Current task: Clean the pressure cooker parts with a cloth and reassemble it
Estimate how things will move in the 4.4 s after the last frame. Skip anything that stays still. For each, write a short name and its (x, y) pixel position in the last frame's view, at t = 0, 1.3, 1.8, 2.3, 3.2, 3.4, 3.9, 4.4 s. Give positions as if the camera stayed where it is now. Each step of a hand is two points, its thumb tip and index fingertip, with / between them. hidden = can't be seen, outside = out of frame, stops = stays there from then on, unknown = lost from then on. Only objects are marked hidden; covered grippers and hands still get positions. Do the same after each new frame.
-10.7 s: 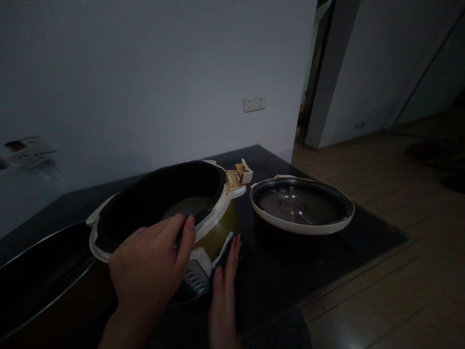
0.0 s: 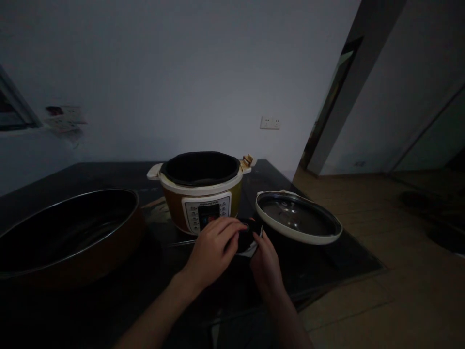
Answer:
dark cloth with white edging: (248, 238) (281, 258) (266, 244) stops
copper-colored inner pot with black lining: (69, 238) (69, 238) (69, 238) (69, 238) (80, 235) (64, 238) outside (187, 109)
left hand: (236, 234)/(247, 229) (285, 295)/(287, 267) (213, 288)/(237, 271) outside outside/(6, 220) outside unknown
right hand: (253, 232)/(252, 221) (296, 274)/(284, 259) unknown

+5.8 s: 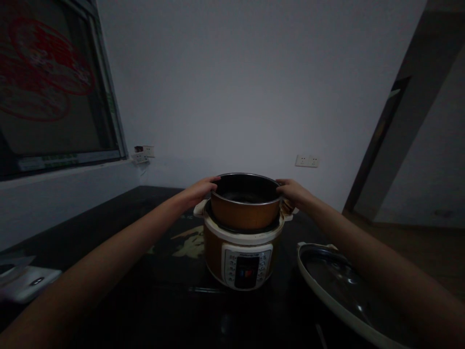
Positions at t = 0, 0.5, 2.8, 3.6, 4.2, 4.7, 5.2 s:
copper-colored inner pot with black lining: (246, 201) (245, 206) (242, 213) (256, 222) stops
white and brown pressure cooker lid: (352, 296) (352, 296) (352, 296) (352, 296) (352, 296) (367, 292) (356, 281)
left hand: (216, 192)/(225, 180) (216, 202)/(224, 191) (217, 200)/(220, 197) (263, 215)/(270, 208) outside/(400, 323) (380, 337)/(424, 344) (370, 314)/(410, 310)
right hand: (275, 194)/(267, 187) (271, 202)/(266, 198) unknown

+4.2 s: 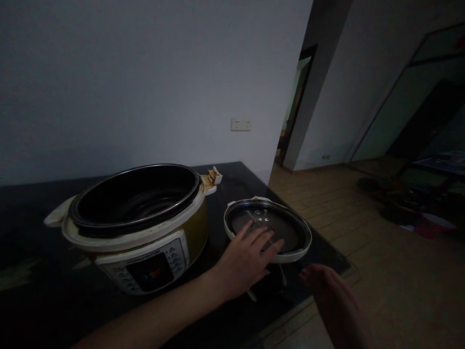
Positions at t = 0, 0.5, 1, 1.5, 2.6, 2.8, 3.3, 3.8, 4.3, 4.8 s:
white and brown pressure cooker lid: (267, 228) (264, 227) (259, 220) (258, 217) (189, 106) (134, 96) (159, 134) (172, 180) (164, 192) (161, 197)
left hand: (270, 274)/(283, 242) (273, 255)/(295, 247) (268, 243)/(290, 230) (277, 233)/(287, 215) unknown
right hand: (322, 272)/(311, 268) (299, 267)/(299, 257) (283, 248)/(281, 244) (270, 237)/(271, 231) unknown

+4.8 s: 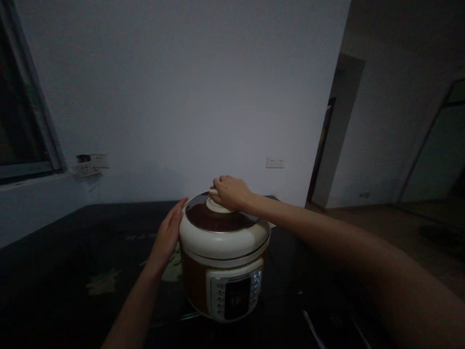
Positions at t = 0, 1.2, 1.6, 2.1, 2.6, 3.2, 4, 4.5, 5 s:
right hand: (210, 195)/(215, 188) (210, 198)/(218, 191) (207, 200)/(217, 192) (208, 198)/(217, 195) (210, 199)/(218, 196) (211, 198)/(218, 195) (210, 201)/(214, 196) stops

